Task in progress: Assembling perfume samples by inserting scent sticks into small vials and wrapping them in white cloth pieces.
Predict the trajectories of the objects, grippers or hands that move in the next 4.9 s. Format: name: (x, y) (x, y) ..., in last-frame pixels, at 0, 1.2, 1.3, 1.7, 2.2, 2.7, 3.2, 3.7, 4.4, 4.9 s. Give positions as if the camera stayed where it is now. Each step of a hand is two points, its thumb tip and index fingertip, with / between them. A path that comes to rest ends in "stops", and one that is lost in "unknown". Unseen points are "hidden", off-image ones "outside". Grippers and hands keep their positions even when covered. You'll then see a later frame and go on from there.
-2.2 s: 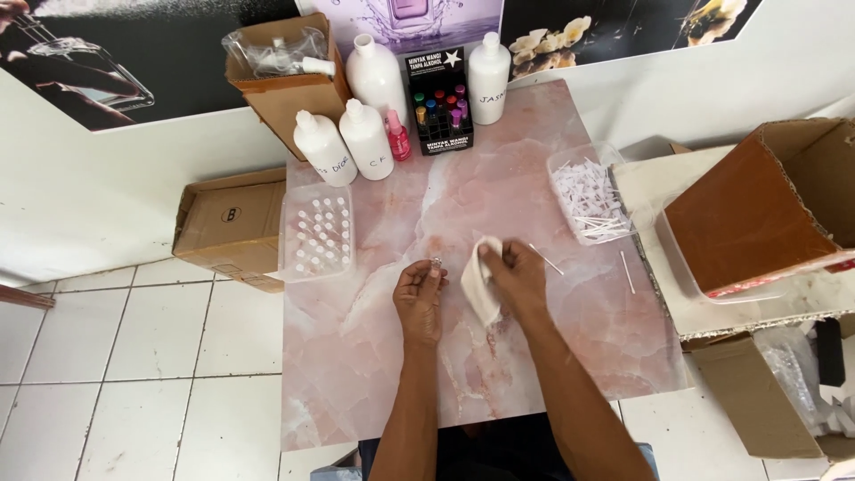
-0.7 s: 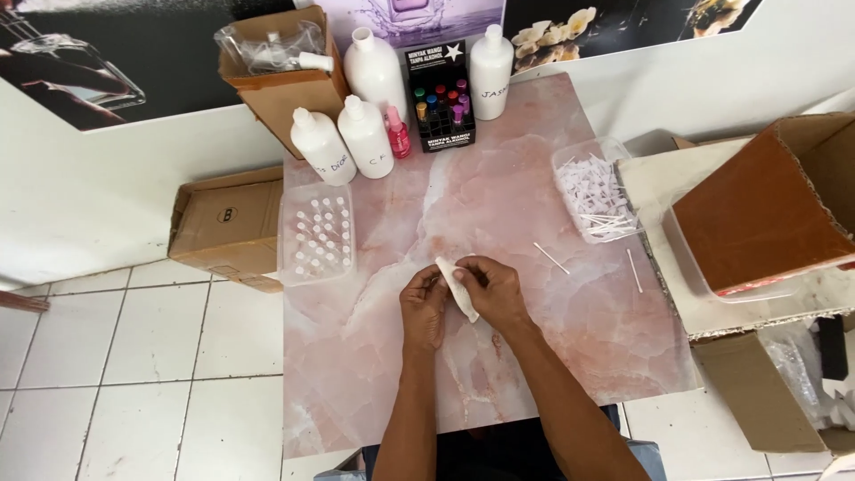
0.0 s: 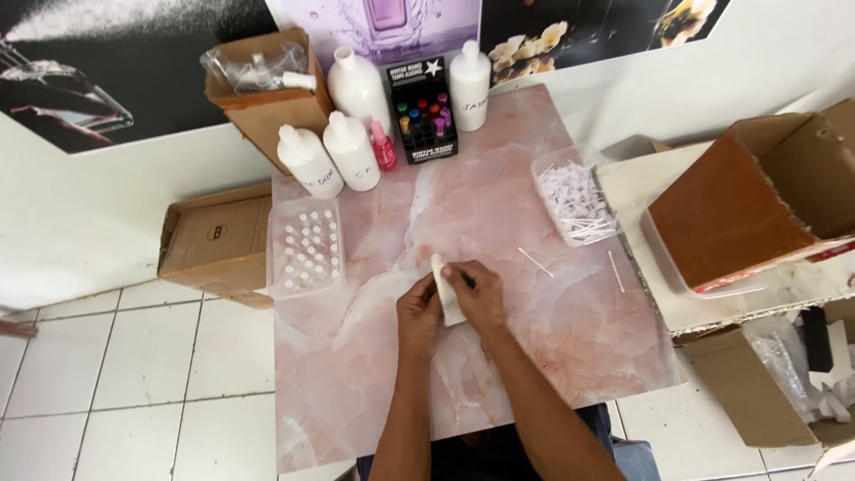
white cloth: (448, 291) (447, 285) (449, 288) (451, 309) (536, 304) (556, 317) stops
small clear glass vial: hidden (420, 279) (420, 278) (423, 278) (516, 287) (529, 275) (508, 270) stops
left hand: (450, 283)/(448, 267) (426, 281)/(415, 276) (426, 280)/(415, 275) (426, 279)/(418, 273) (527, 292)/(517, 280) (538, 277)/(529, 267) (512, 272)/(503, 263) (519, 275)/(512, 263) stops
right hand: (444, 267)/(445, 265) (438, 294)/(435, 296) (445, 300)/(443, 296) (451, 323)/(444, 304) (519, 332)/(519, 316) (546, 323)/(546, 308) (568, 295)/(568, 289) (594, 265)/(597, 256) (594, 264)/(595, 256) (531, 267)/(532, 265)

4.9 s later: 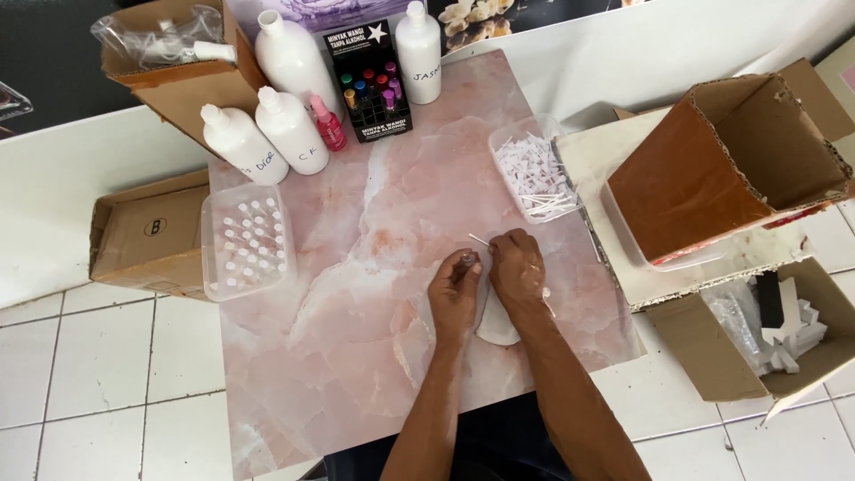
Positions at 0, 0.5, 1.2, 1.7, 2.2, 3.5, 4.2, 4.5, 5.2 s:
small clear glass vial: (469, 261) (404, 256) (402, 255) (398, 258) (403, 260) (384, 231) (380, 235) stops
white cotton swab stick: (482, 242) (433, 243) (420, 254) (424, 253) (422, 259) (396, 236) (390, 234) stops
left hand: (478, 266)/(469, 250) (412, 257)/(406, 243) (409, 256)/(394, 240) (407, 256)/(400, 247) (412, 262)/(410, 247) (383, 235)/(381, 222) (387, 237)/(377, 224) (386, 237)/(369, 223) (379, 236)/(370, 224)
right hand: (493, 248)/(493, 246) (444, 250)/(438, 229) (426, 258)/(416, 256) (435, 255)/(425, 252) (436, 259)/(423, 256) (404, 248)/(396, 242) (397, 243)/(388, 244) stops

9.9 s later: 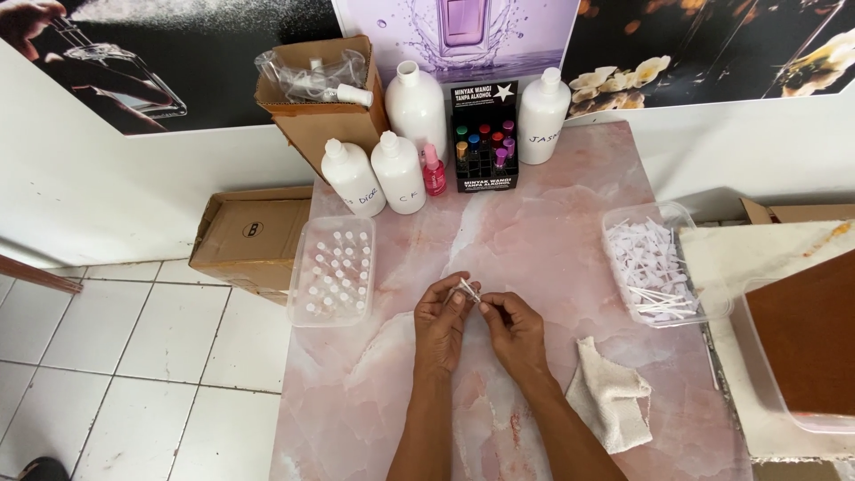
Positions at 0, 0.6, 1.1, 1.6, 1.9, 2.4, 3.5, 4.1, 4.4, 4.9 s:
small clear glass vial: (461, 290) (453, 286) (458, 289) (458, 288) (459, 288) (456, 288) (458, 287) (457, 302) (462, 327) (470, 337)
white cotton swab stick: (473, 294) (467, 297) (469, 297) (468, 301) (466, 297) (471, 297) (474, 296) (472, 307) (474, 331) (482, 348)
left hand: (466, 293)/(459, 279) (454, 291)/(451, 274) (462, 292)/(453, 276) (462, 293)/(453, 279) (459, 290)/(458, 275) (454, 288)/(446, 278) (457, 290)/(449, 274) (464, 303)/(455, 291) (465, 331)/(455, 309) (474, 342)/(469, 322)
right hand: (482, 302)/(477, 302) (475, 312)/(471, 304) (476, 305)/(472, 302) (467, 319)/(465, 315) (471, 310)/(463, 309) (490, 301)/(484, 300) (481, 310)/(479, 305) (484, 312)/(480, 308) (485, 339)/(480, 336) (491, 361)/(487, 355)

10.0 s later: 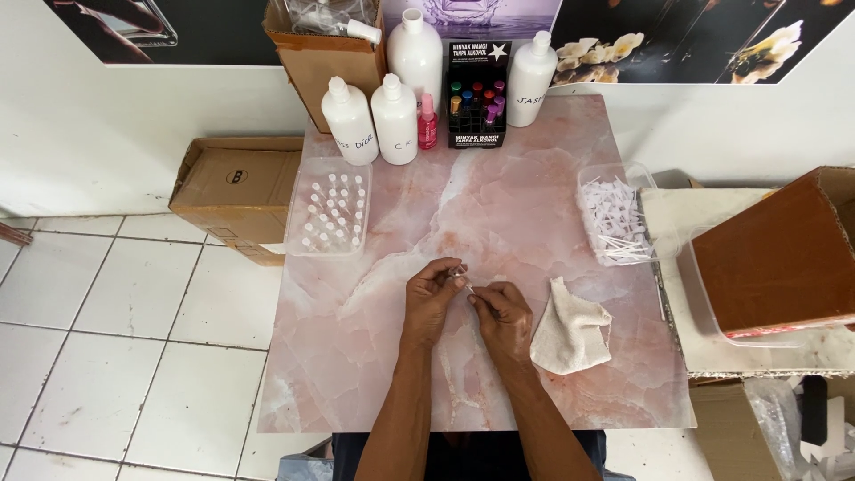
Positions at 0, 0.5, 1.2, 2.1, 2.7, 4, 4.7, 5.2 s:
small clear glass vial: (458, 275) (456, 273) (455, 274) (449, 271) (451, 268) (454, 269) (441, 265) (442, 269)
white cotton swab stick: (469, 287) (470, 280) (466, 287) (476, 282) (472, 263) (490, 266) (453, 271) (453, 280)
left hand: (466, 278)/(460, 263) (460, 275)/(459, 258) (457, 277)/(454, 260) (450, 272)/(444, 258) (451, 272)/(444, 256) (457, 269)/(449, 256) (445, 267)/(438, 252) (450, 264)/(439, 254)
right hand: (472, 295)/(471, 292) (478, 292)/(475, 288) (483, 292)/(473, 289) (480, 292)/(476, 291) (491, 287)/(492, 268) (500, 265)/(506, 264) (466, 280)/(458, 278) (462, 286)/(455, 279)

